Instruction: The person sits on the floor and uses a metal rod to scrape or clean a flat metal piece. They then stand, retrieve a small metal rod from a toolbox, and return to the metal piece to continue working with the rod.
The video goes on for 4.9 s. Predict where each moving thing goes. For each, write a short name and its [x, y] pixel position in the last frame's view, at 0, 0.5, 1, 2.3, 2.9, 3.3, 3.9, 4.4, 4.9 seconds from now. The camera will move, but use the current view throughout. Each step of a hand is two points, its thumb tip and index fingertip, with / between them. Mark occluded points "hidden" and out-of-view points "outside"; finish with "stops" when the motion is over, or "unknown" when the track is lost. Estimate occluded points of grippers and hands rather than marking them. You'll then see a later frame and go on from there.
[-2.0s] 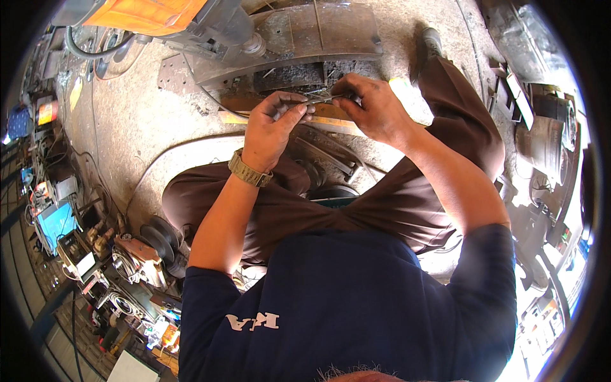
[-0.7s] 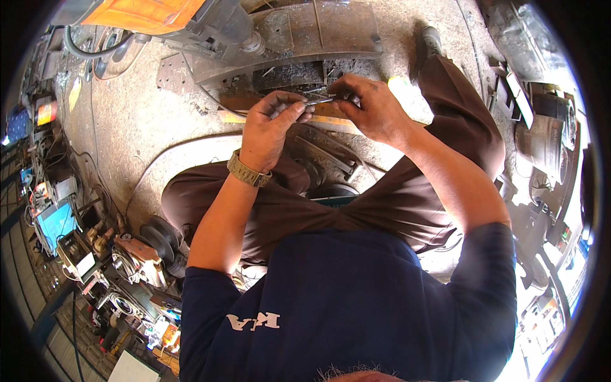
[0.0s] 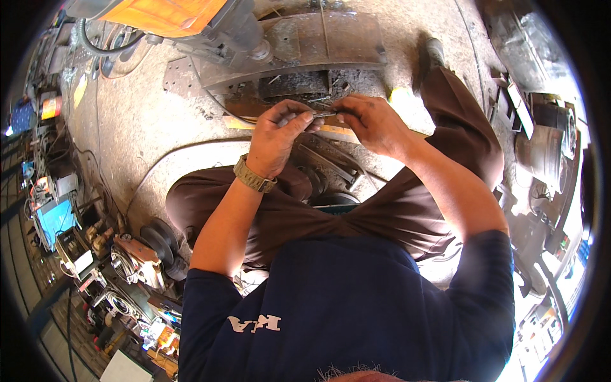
small steel twist drill bit: [325, 115] [324, 116] [323, 116] [325, 116] [324, 115] [323, 110] [327, 99] [485, 19] [513, 38]
short dark metal rod: [296, 117] [295, 118] [295, 118] [295, 117] [294, 115] [294, 111] [308, 109] [290, 115] [292, 121]
left hand: [307, 115]/[310, 111] [309, 115]/[312, 112] [308, 114]/[311, 111] [307, 115]/[310, 112] [307, 111]/[311, 109] [303, 109]/[306, 106] [302, 110]/[306, 106] [306, 116]/[306, 114] [306, 122]/[302, 122]
right hand: [340, 117]/[337, 109] [340, 119]/[335, 111] [337, 123]/[335, 114] [340, 122]/[343, 112] [338, 123]/[345, 116] [338, 121]/[343, 112] [338, 104]/[335, 101] [497, 42]/[484, 31] [521, 63]/[512, 50]

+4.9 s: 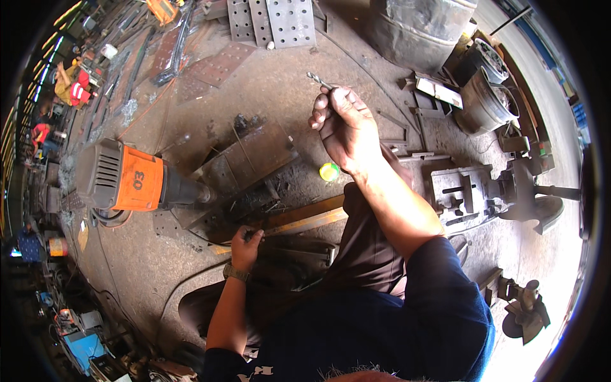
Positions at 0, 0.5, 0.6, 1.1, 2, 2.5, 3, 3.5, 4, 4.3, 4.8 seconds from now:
small steel twist drill bit: [321, 81] [321, 83] [322, 83] [326, 83] [328, 87] [328, 89] [328, 92] [329, 95] [277, 143] [278, 227] [275, 238]
short dark metal rod: [250, 235] [250, 235] [250, 235] [251, 236] [251, 236] [251, 235] [251, 236] [252, 235] [263, 237] [272, 238] hidden
left hand: [260, 231]/[258, 233] [261, 231]/[258, 233] [261, 231]/[258, 234] [261, 232]/[258, 234] [262, 233]/[259, 235] [262, 233]/[258, 236] [262, 233]/[258, 236] [262, 233]/[258, 236] [261, 230]/[257, 228] [282, 241]/[275, 225] [280, 243]/[276, 238]
right hand: [340, 92]/[327, 91] [337, 92]/[323, 93] [337, 92]/[323, 93] [341, 93]/[325, 98] [343, 95]/[327, 99] [343, 98]/[329, 97] [342, 101]/[332, 93] [341, 103]/[332, 94] [293, 142]/[291, 137] [284, 225]/[278, 218] [279, 238]/[279, 233]

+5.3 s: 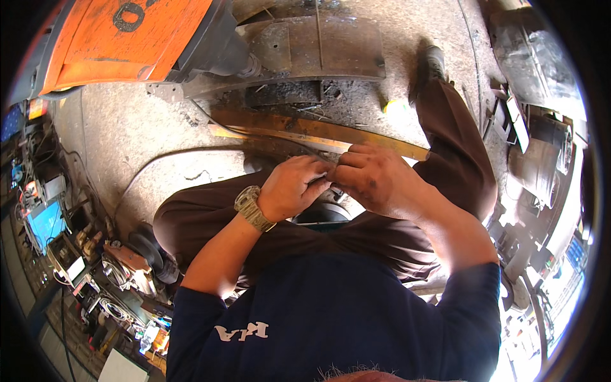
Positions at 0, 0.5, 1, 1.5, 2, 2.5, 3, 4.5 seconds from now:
short dark metal rod: hidden hidden [302, 138] [315, 141] hidden hidden hidden hidden
orange and grey magnetic drill: [138, 40] [138, 40] [138, 40] [138, 40] [138, 40] [138, 40] [152, 44] [147, 35]
left hand: [327, 183]/[327, 171] [329, 178]/[329, 165] [307, 148]/[300, 133] [317, 152]/[309, 138] [233, 106]/[227, 100] [107, 59]/[114, 52] [114, 59]/[124, 48] [114, 9]/[122, 5]
right hand: [343, 189]/[338, 176] [340, 178]/[332, 166] [361, 105]/[359, 90] [335, 145]/[337, 129] [399, 107]/[390, 97] unknown

